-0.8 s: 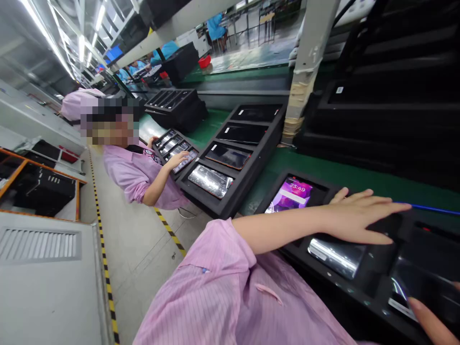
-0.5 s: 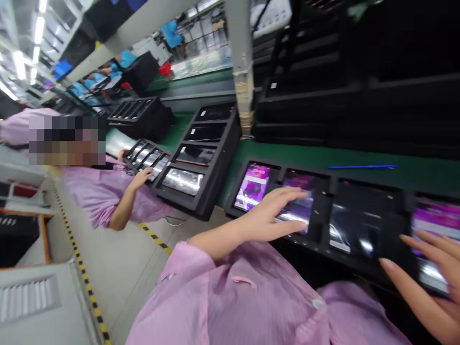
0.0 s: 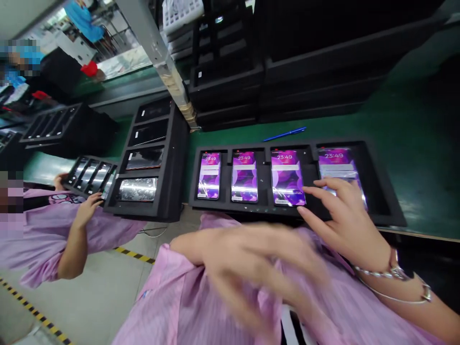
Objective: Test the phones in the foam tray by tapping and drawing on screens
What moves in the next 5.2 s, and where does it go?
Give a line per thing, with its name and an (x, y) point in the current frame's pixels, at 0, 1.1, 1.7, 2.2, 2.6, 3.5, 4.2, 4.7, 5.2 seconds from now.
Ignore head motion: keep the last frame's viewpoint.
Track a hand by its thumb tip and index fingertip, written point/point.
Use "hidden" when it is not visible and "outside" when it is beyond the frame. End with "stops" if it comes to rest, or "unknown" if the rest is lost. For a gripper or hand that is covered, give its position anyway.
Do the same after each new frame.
right hand: (303, 207)/(302, 191) (307, 205)/(310, 192) (279, 195)/(281, 179) (299, 192)/(313, 166) (320, 190)/(340, 167) (324, 194)/(336, 176) (297, 209)/(305, 180) (323, 211)/(334, 181) (348, 216)/(380, 181)

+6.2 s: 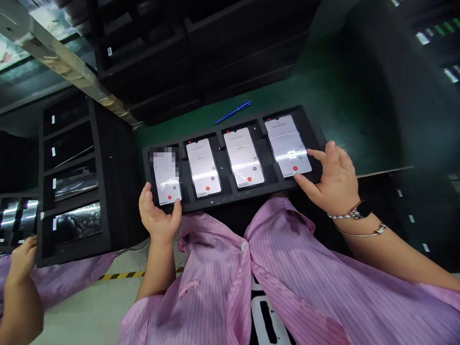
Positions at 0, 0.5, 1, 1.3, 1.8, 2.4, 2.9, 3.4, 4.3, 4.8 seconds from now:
blue pen: (234, 112) (234, 112) (234, 112) (234, 112) (264, 133) (376, 209) (357, 162) (314, 175) (243, 197) (227, 197)
blue pen cap: (246, 104) (246, 104) (246, 104) (248, 128) (252, 167) (257, 212) (210, 186) (214, 189) (157, 197) (165, 199)
left hand: (176, 200)/(147, 190) (173, 173)/(158, 153) (162, 152)/(160, 152) (165, 147)/(159, 144) (158, 142)/(155, 144) (268, 225)/(246, 219) (220, 190)/(218, 190) (220, 193)/(218, 193) (157, 201)/(159, 200) (158, 206)/(160, 202)
right hand: (292, 176)/(330, 141) (298, 137)/(301, 119) (278, 126)/(276, 120) (245, 113)/(243, 106) unknown

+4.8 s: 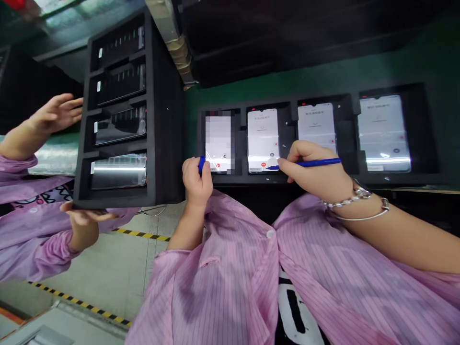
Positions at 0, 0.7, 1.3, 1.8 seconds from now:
blue pen: (304, 164) (240, 169) (237, 165) (228, 158)
blue pen cap: (201, 165) (213, 166) (216, 166) (217, 172)
left hand: (206, 164)/(205, 163) (208, 168)/(210, 166) (208, 170)/(211, 166) (209, 172)/(213, 169)
right hand: (280, 164)/(296, 168) (228, 167)/(239, 170) (220, 159)/(241, 163) (212, 160)/(231, 166)

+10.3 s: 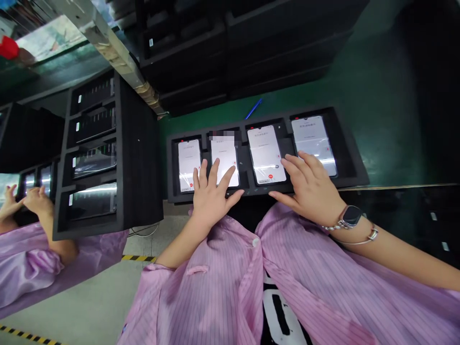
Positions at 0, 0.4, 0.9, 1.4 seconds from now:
left hand: (242, 190)/(233, 167) (227, 191)/(216, 172) (197, 182)/(187, 168) (183, 156)/(179, 152)
right hand: (270, 193)/(281, 160) (271, 194)/(277, 164) (330, 171)/(338, 156) (336, 162)/(331, 155)

